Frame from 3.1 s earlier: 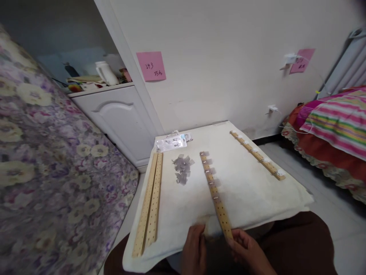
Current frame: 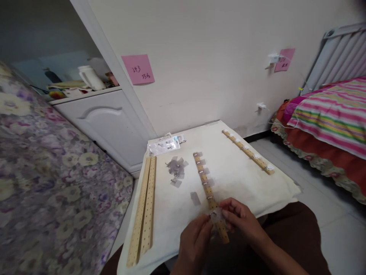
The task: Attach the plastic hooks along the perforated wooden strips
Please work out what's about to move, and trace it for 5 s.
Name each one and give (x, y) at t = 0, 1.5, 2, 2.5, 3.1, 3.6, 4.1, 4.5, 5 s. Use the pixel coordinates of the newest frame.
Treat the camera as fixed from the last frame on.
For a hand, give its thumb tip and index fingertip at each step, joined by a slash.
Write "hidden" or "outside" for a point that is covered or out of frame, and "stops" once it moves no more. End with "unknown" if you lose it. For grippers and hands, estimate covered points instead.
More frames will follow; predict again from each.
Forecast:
clear plastic hook: (216, 215) (226, 225) (220, 200) (217, 191) (216, 190) (216, 189) (215, 189) (213, 192) (220, 200)
left hand: (209, 227)/(212, 220) (221, 237)/(221, 232) (214, 217)/(213, 213) (214, 214)/(214, 210) (215, 214)/(215, 212) stops
right hand: (222, 211)/(220, 209) (223, 240)/(225, 243) (223, 213)/(221, 209) (224, 210)/(221, 207) (224, 212)/(221, 208) (225, 212)/(222, 209) (225, 212)/(222, 210) (220, 212)/(221, 207) (221, 211)/(222, 207)

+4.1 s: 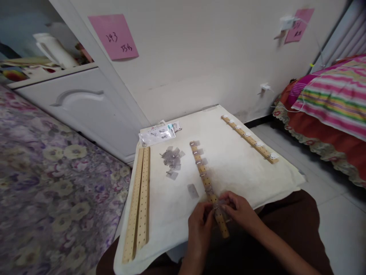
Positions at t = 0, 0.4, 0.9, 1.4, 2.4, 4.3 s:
perforated wooden strip with hooks: (206, 183) (206, 183) (206, 183) (206, 183) (214, 183) (234, 140)
clear plastic hook: (217, 205) (217, 206) (215, 204) (248, 155) stops
left hand: (213, 210)/(215, 208) (214, 210)/(214, 208) (216, 209)/(215, 208) (212, 211)/(210, 206) stops
right hand: (224, 207)/(221, 204) (219, 206)/(220, 201) (219, 205)/(220, 201) (235, 218)/(238, 224) (236, 221)/(235, 223) (250, 165)/(255, 165)

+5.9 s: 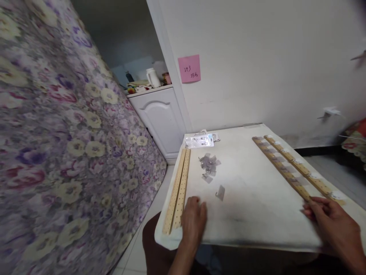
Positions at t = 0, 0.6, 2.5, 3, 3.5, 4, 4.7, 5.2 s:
perforated wooden strip: (183, 186) (188, 183) (248, 231) (238, 228) (231, 222) (223, 217) (215, 210) (213, 209)
clear plastic hook: (220, 192) (220, 192) (220, 192) (220, 192) (220, 192) (222, 195) (198, 189) (198, 190)
left hand: (202, 203)/(200, 203) (190, 214)/(188, 206) (196, 196)/(192, 185) (193, 193)/(191, 184) (193, 193)/(193, 184) (191, 193)/(191, 185) (189, 192)/(189, 186) (191, 193)/(192, 188)

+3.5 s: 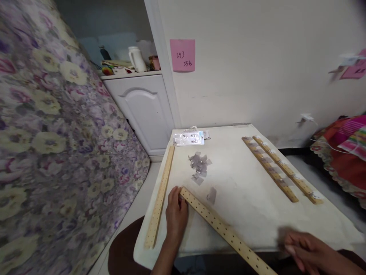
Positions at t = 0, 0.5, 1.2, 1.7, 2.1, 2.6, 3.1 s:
perforated wooden strip: (222, 228) (214, 223) (206, 216) stops
clear plastic hook: (212, 196) (212, 198) (185, 191) stops
right hand: (279, 238)/(286, 249) (212, 191)/(211, 192) (190, 188)/(189, 182) (190, 191)/(187, 186) stops

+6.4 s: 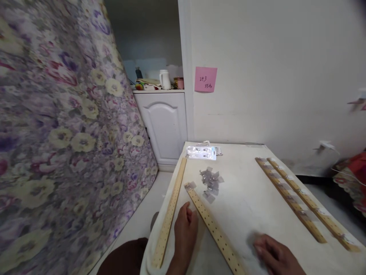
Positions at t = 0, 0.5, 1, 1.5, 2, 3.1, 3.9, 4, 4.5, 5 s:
clear plastic hook: (209, 196) (208, 194) (206, 192) (194, 192) stops
left hand: (194, 211)/(191, 203) (193, 206)/(194, 203) (195, 210)/(198, 211) (194, 210)/(196, 205) (192, 210)/(192, 201) (194, 211)/(193, 202) (194, 212)/(194, 203) (194, 212)/(194, 203) (194, 211)/(194, 202) (195, 211)/(197, 213)
right hand: (247, 237)/(252, 247) (211, 200)/(214, 197) (212, 198)/(213, 197) (199, 189)/(198, 191) (201, 191)/(196, 191) (201, 191)/(196, 190) (197, 193)/(197, 192) (197, 193)/(197, 191) (197, 190)/(198, 190) (211, 187)/(208, 186)

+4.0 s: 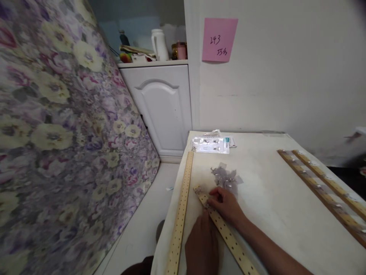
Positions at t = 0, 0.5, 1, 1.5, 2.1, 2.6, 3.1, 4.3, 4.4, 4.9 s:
clear plastic hook: hidden hidden hidden (236, 186) (237, 185) (237, 190) (224, 218) (222, 222) stops
left hand: (210, 226)/(208, 211) (210, 226)/(208, 211) (211, 227)/(214, 226) (213, 229)/(216, 229) (212, 230)/(216, 227) (213, 230)/(216, 229) (215, 237)/(218, 230) (213, 240)/(217, 225) (212, 241)/(217, 224) (212, 244)/(218, 223)
right hand: (211, 200)/(211, 196) (212, 198)/(212, 195) (231, 194)/(227, 192) (236, 192)/(237, 184) (241, 189)/(240, 188) (243, 187)/(242, 187) (226, 213)/(226, 211) (226, 217)/(227, 217) stops

